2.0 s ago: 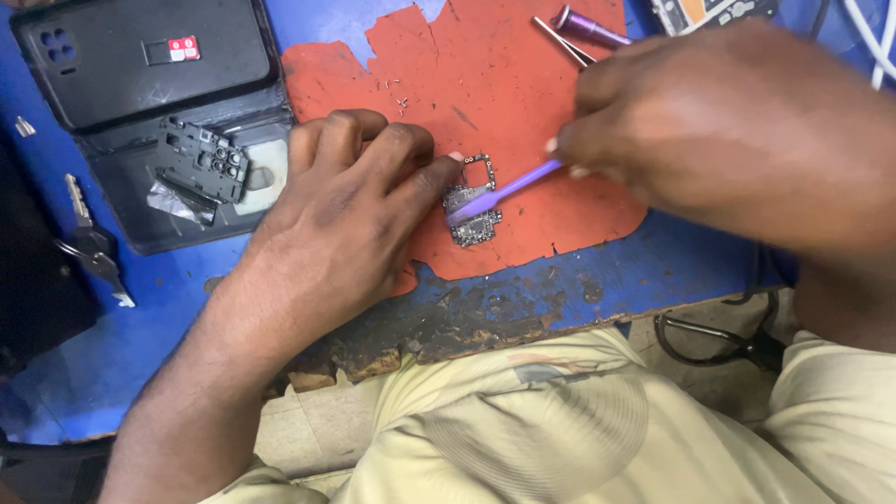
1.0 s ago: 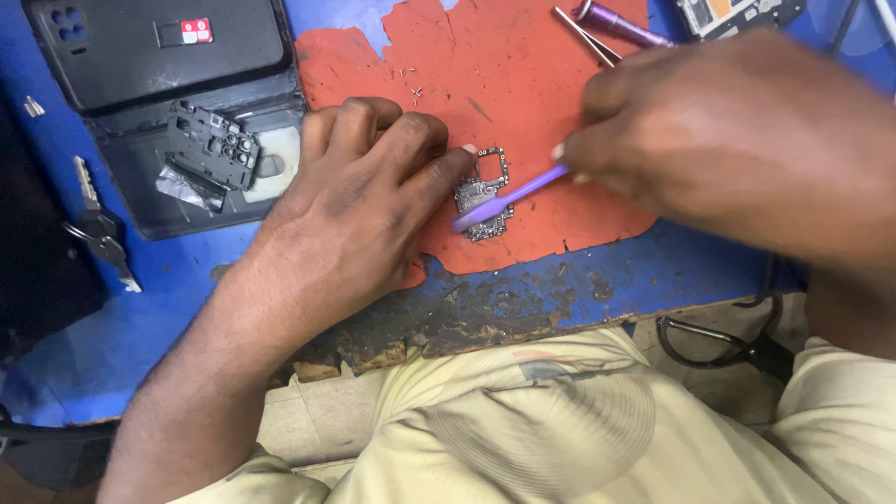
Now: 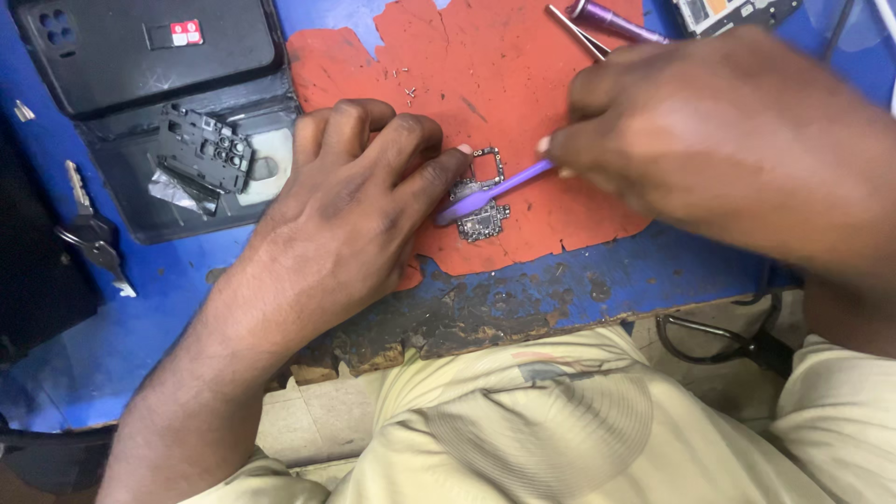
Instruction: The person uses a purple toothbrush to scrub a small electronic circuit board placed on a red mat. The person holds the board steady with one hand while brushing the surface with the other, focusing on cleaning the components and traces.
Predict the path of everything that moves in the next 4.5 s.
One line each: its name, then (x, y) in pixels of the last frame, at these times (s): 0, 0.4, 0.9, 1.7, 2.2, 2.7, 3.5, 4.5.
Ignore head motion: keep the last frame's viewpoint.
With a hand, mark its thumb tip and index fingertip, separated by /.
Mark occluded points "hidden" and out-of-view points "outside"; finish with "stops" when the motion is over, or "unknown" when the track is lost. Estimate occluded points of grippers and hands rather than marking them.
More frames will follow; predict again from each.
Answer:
purple toothbrush: (503, 188) (494, 188) (519, 176) (499, 180) (528, 178) (505, 185) (521, 185) (506, 159)
right hand: (627, 178)/(585, 154) (618, 188)/(562, 155) (635, 165)/(602, 146) (618, 184)/(583, 157) (636, 170)/(619, 153) (626, 178)/(583, 154) (639, 176)/(615, 162) (615, 93)/(553, 91)

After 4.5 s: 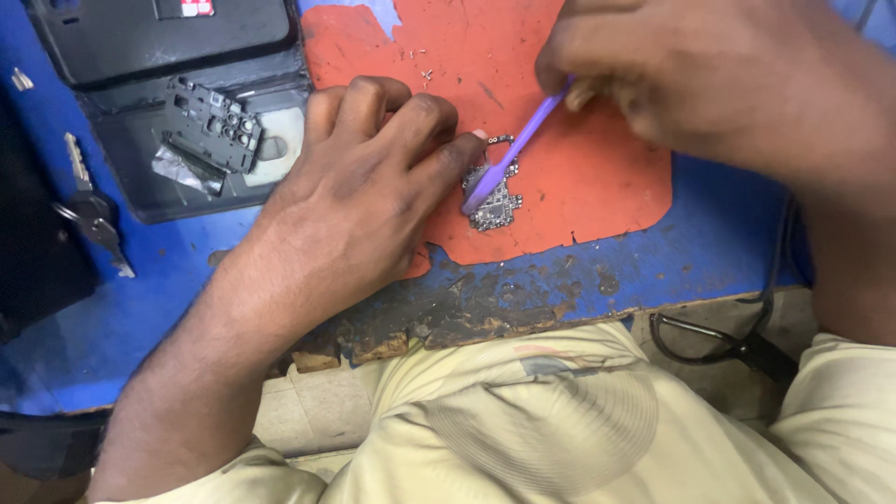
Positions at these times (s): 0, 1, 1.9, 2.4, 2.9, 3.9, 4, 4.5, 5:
purple toothbrush: (518, 146) (517, 151) (523, 149) (533, 136) (510, 175) (531, 161) (540, 138) (512, 167) (508, 162)
left hand: (423, 254)/(477, 139) (411, 261)/(474, 133) (415, 264)/(489, 149) stops
right hand: (633, 80)/(569, 76) (603, 92)/(568, 92) (624, 83)/(591, 87) (624, 84)/(585, 85) (609, 103)/(568, 112) (617, 102)/(585, 102) (625, 81)/(588, 81) (605, 115)/(575, 107) (603, 106)/(571, 102)

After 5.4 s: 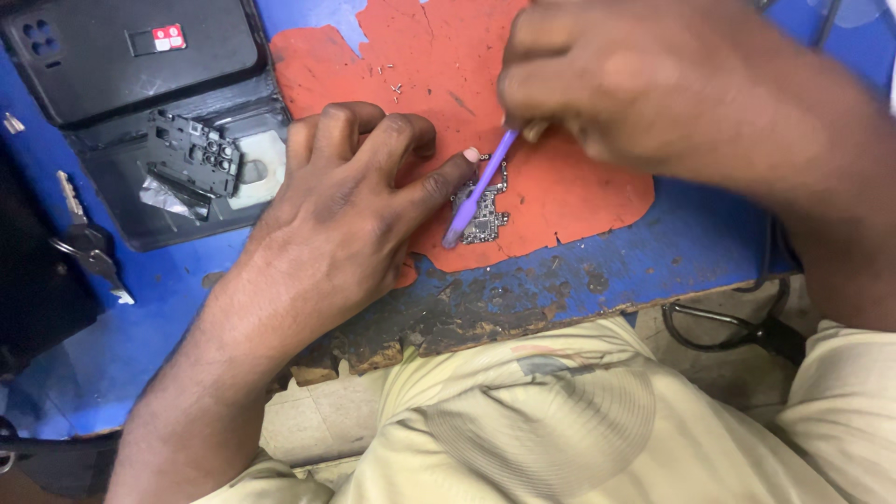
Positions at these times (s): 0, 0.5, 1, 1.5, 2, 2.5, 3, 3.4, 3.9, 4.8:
purple toothbrush: (486, 176) (483, 171) (501, 140) (488, 156) (487, 167) (510, 134) (490, 171) (517, 141) (497, 183) (507, 185)
right hand: (573, 118)/(545, 112) (579, 100)/(543, 103) (578, 83)/(555, 83) (577, 94)/(553, 95) (584, 97)/(552, 99) (585, 76)/(569, 83) (581, 112)/(559, 105) (602, 95)/(573, 89) (587, 124)/(562, 111) (601, 119)/(570, 118)

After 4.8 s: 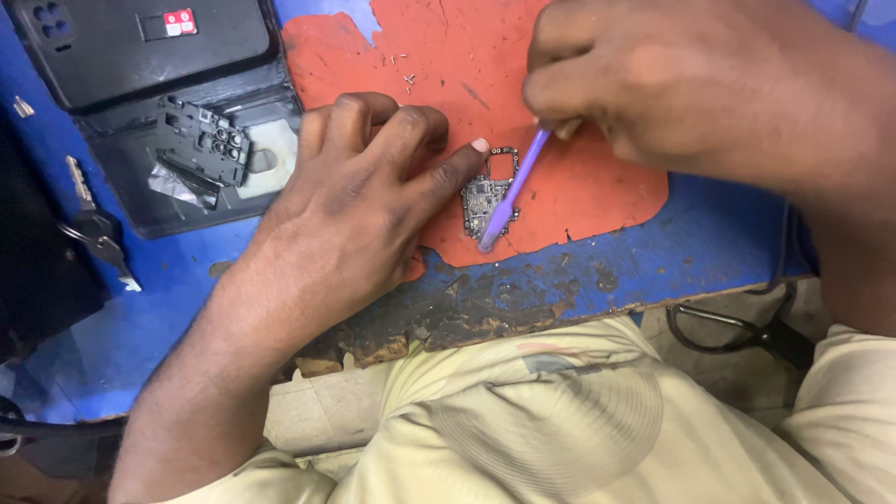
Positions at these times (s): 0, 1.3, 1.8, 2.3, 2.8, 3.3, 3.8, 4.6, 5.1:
purple toothbrush: (519, 178) (502, 170) (507, 146) (504, 161) (497, 163) (520, 131) (508, 171) (535, 133) (530, 155)
right hand: (619, 112)/(586, 110) (599, 111)/(567, 105) (600, 93)/(573, 90) (591, 113)/(574, 101) (597, 113)/(566, 103) (617, 92)/(580, 86) (611, 105)/(571, 108) (596, 71)/(587, 72) (612, 122)/(573, 114)

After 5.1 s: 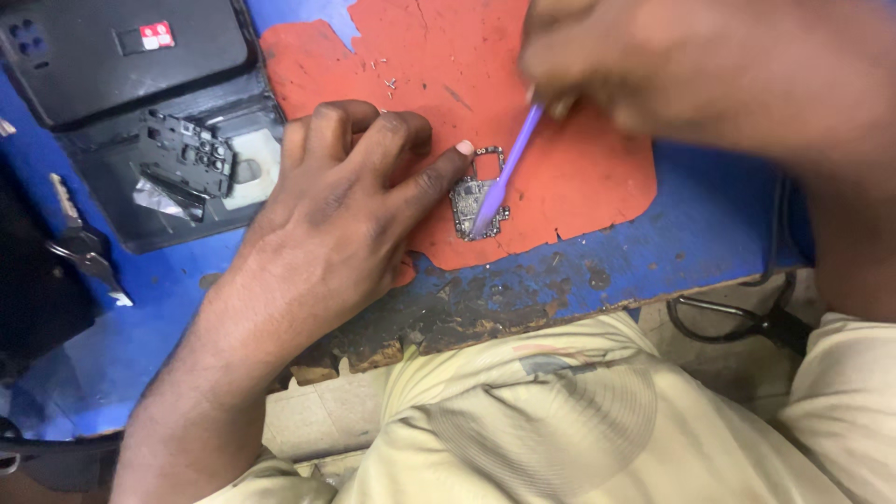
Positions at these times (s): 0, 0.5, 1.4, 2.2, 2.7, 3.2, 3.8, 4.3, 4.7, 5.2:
purple toothbrush: (512, 158) (485, 173) (480, 153) (506, 127) (491, 168) (518, 137) (527, 133) (508, 174) (529, 148) (494, 193)
right hand: (592, 123)/(552, 116) (582, 108)/(544, 104) (580, 104)/(551, 98) (583, 78)/(565, 82) (594, 98)/(571, 99) (584, 80)/(564, 73) (607, 81)/(570, 85) (609, 103)/(581, 105) (619, 122)/(577, 114) (588, 130)/(548, 122)

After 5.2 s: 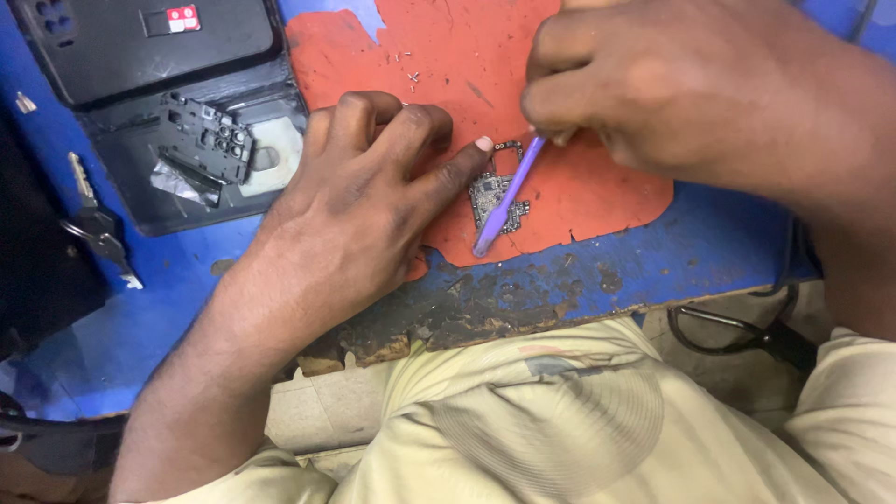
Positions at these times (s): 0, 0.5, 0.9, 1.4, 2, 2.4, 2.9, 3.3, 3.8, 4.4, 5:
purple toothbrush: (515, 183) (529, 127) (506, 157) (536, 118) (529, 140) (550, 116) (523, 164) (547, 128) (508, 164) (503, 155) (504, 149)
right hand: (614, 122)/(573, 113) (612, 105)/(583, 98) (618, 90)/(580, 88) (619, 72)/(596, 68) (630, 92)/(598, 81) (637, 99)/(593, 90) (632, 87)/(591, 90) (633, 100)/(594, 95) (618, 98)/(581, 96) (616, 96)/(580, 94) (609, 85)/(581, 86)

